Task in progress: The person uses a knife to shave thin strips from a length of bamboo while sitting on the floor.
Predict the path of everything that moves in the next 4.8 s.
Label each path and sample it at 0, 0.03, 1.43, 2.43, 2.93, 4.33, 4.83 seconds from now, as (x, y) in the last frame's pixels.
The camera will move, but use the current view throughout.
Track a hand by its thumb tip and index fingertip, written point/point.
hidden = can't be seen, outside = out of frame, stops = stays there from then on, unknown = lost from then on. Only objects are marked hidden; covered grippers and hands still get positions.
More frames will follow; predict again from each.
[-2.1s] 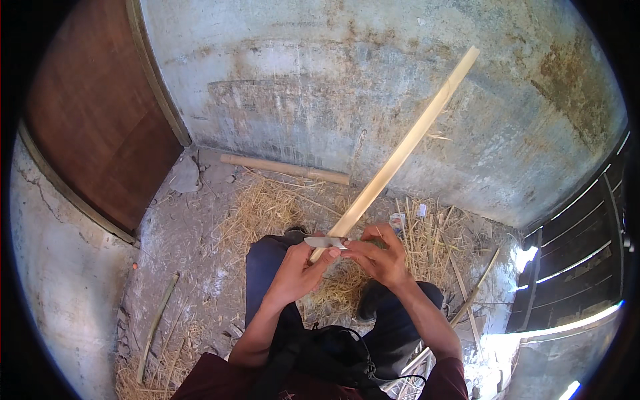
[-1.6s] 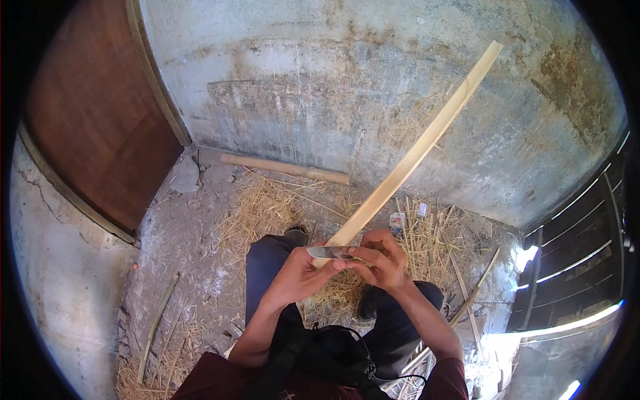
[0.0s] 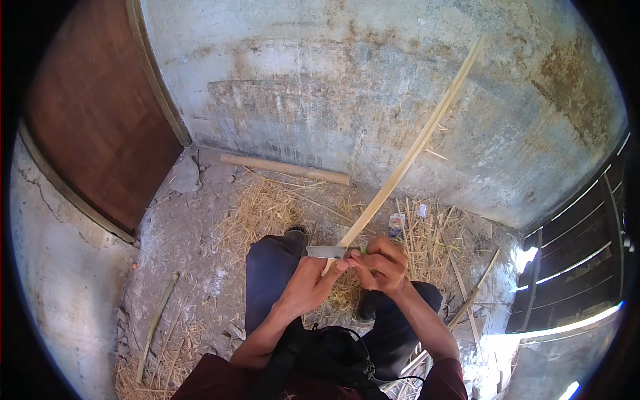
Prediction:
long flat bamboo strip: (346, 240) (346, 240) (336, 250) (339, 229) (339, 237) (342, 236) (346, 233)
knife with green handle: (345, 252) (345, 252) (392, 207) (353, 241) (346, 250) (346, 248) (347, 244)
left hand: (345, 259)/(347, 260) (345, 260)/(347, 260) (341, 265)/(330, 267) (348, 255)/(328, 246) (345, 257)/(339, 253) stops
right hand: (346, 258)/(354, 256) (346, 258)/(354, 256) (393, 213)/(401, 217) (350, 252)/(368, 234) (346, 261)/(359, 250) (346, 258)/(359, 255) (348, 253)/(359, 250)

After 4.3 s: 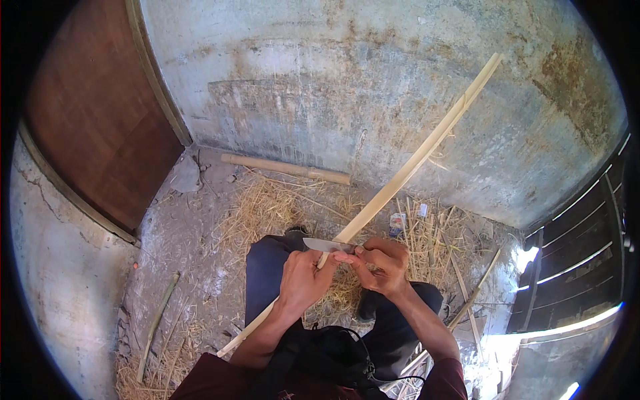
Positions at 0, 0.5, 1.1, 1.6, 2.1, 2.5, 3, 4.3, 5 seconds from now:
long flat bamboo strip: (342, 236) (346, 233) (346, 230) (334, 242) (325, 257) (312, 274) (296, 302) (267, 274) (271, 227)
knife with green handle: (345, 248) (347, 244) (347, 240) (365, 225) (394, 203) (406, 190) (439, 179) (409, 204) (378, 223)
left hand: (339, 254)/(331, 254) (346, 253)/(336, 255) (344, 253)/(334, 253) (339, 258)/(329, 257) (327, 272)/(318, 267) (313, 288)/(305, 290) (296, 317)/(287, 317) (279, 287)/(253, 283) (271, 239)/(256, 221)
right hand: (346, 259)/(358, 256) (348, 253)/(359, 250) (350, 250)/(363, 249) (369, 233)/(381, 237) (388, 213)/(400, 220) (404, 197)/(413, 209) (438, 183)/(443, 198) (401, 202)/(404, 189) (364, 229)/(366, 221)

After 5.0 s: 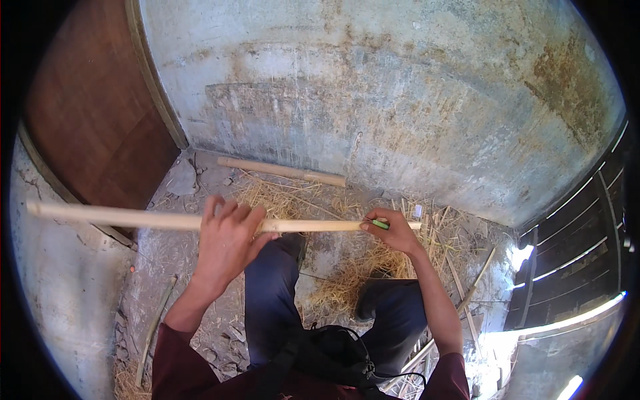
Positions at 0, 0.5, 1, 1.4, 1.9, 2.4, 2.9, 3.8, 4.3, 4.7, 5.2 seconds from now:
long flat bamboo strip: (272, 226) (314, 144) (292, 175) (268, 179) (263, 183) (295, 183) (290, 180) (256, 180) (248, 177) (248, 178) (255, 175)
knife with green handle: (376, 222) (394, 194) (382, 197) (452, 189) (406, 196) (392, 198) (420, 191) (463, 192) (407, 204) (390, 203) (397, 199)
left hand: (274, 237)/(259, 219) (342, 225)/(329, 191) (308, 150)/(328, 171) (252, 156)/(273, 171) (243, 164)/(263, 174) (251, 166)/(265, 173) (244, 165)/(259, 173) (235, 158)/(251, 171) (242, 157)/(264, 173) (244, 158)/(268, 173) (254, 156)/(278, 175)
right hand: (363, 228)/(364, 220) (380, 202)/(380, 204) (374, 206)/(373, 203) (436, 196)/(433, 183) (396, 201)/(396, 194) (392, 201)/(391, 184) (416, 196)/(420, 191) (452, 193)/(453, 191) (395, 201)/(398, 197) (383, 206)/(391, 208) (385, 206)/(386, 209)

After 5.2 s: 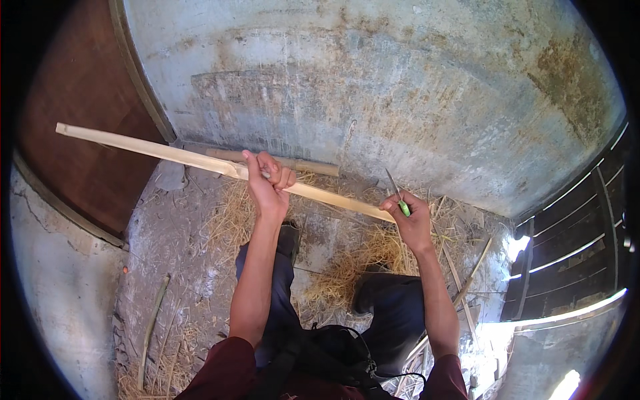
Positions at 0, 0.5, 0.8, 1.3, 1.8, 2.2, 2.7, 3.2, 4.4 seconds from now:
long flat bamboo strip: (243, 173) (258, 170) (265, 170) (252, 176) (267, 174) (275, 203) (279, 228) (298, 218) (351, 231)
knife with green handle: (398, 195) (415, 188) (447, 183) (400, 205) (400, 203) (422, 194) (424, 195) (387, 204) (351, 243)
left hand: (242, 151)/(268, 171) (258, 151)/(286, 175) (269, 151)/(294, 177) (253, 154)/(281, 174) (275, 150)/(307, 164) (297, 244)/(283, 212) (265, 242)/(253, 234) (283, 235)/(273, 234) (339, 261)/(324, 251)
right hand: (384, 202)/(386, 205) (396, 196)/(395, 202) (425, 186)/(421, 186) (390, 200)/(395, 185) (384, 202)/(388, 198) (402, 203)/(406, 201) (404, 208)/(409, 201) (386, 219)/(407, 200) (353, 255)/(366, 243)

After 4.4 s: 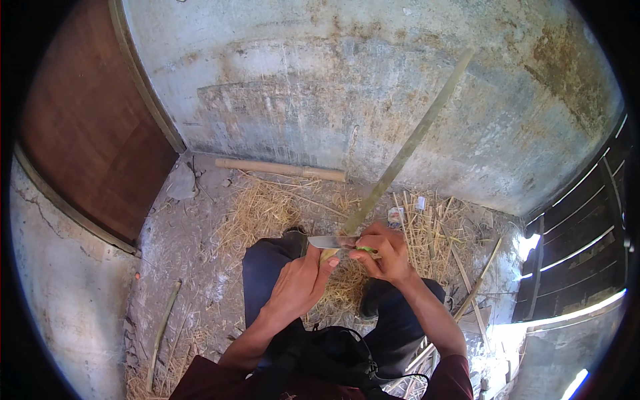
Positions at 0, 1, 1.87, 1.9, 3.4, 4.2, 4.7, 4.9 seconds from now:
long flat bamboo strip: (346, 231) (345, 228) (328, 239) (328, 240) (331, 235) (330, 234) (320, 253) (323, 258)
knife with green handle: (345, 243) (343, 238) (418, 191) (402, 196) (353, 222) (354, 220) (386, 189) (389, 195)
left hand: (333, 260)/(321, 251) (332, 257)/(319, 256) (319, 259)/(309, 263) (318, 259)/(308, 264) (321, 257)/(311, 260) (317, 257)/(307, 260) (309, 276)/(299, 276) (311, 279)/(299, 279)
right hand: (348, 255)/(359, 242) (343, 248)/(357, 245) (414, 197)/(419, 201) (399, 206)/(404, 209) (350, 228)/(365, 232) (353, 224)/(367, 232) (388, 197)/(399, 193) (391, 206)/(394, 197)

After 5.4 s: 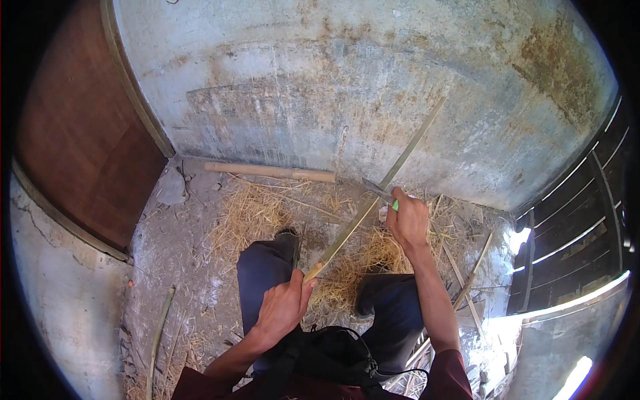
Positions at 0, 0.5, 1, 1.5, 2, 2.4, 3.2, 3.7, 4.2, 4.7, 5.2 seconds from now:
long flat bamboo strip: (320, 265) (315, 282) (309, 292) (305, 301) (297, 312) (292, 271) (321, 259) (339, 254) (340, 258) (344, 263) (339, 267)
knife with green handle: (385, 195) (411, 184) (436, 172) (453, 159) (471, 197) (470, 228) (370, 243) (351, 269) (347, 273) (350, 276) (344, 284)
left hand: (313, 283)/(298, 284) (308, 296)/(295, 296) (300, 308)/(287, 306) (297, 315)/(284, 313) (294, 325)/(279, 323) (276, 288)/(274, 303) (302, 274)/(306, 293) (319, 289)/(310, 291) (324, 291)/(315, 282) (326, 292)/(321, 281) (324, 295)/(316, 292)
right hand: (393, 206)/(392, 198) (418, 197)/(418, 188) (442, 183)/(442, 176) (455, 171)/(456, 162) (472, 203)/(473, 207) (464, 228)/(470, 225) (372, 260)/(386, 243) (351, 283)/(363, 266) (348, 288)/(358, 272) (346, 291)/(360, 278) (342, 296)/(358, 284)

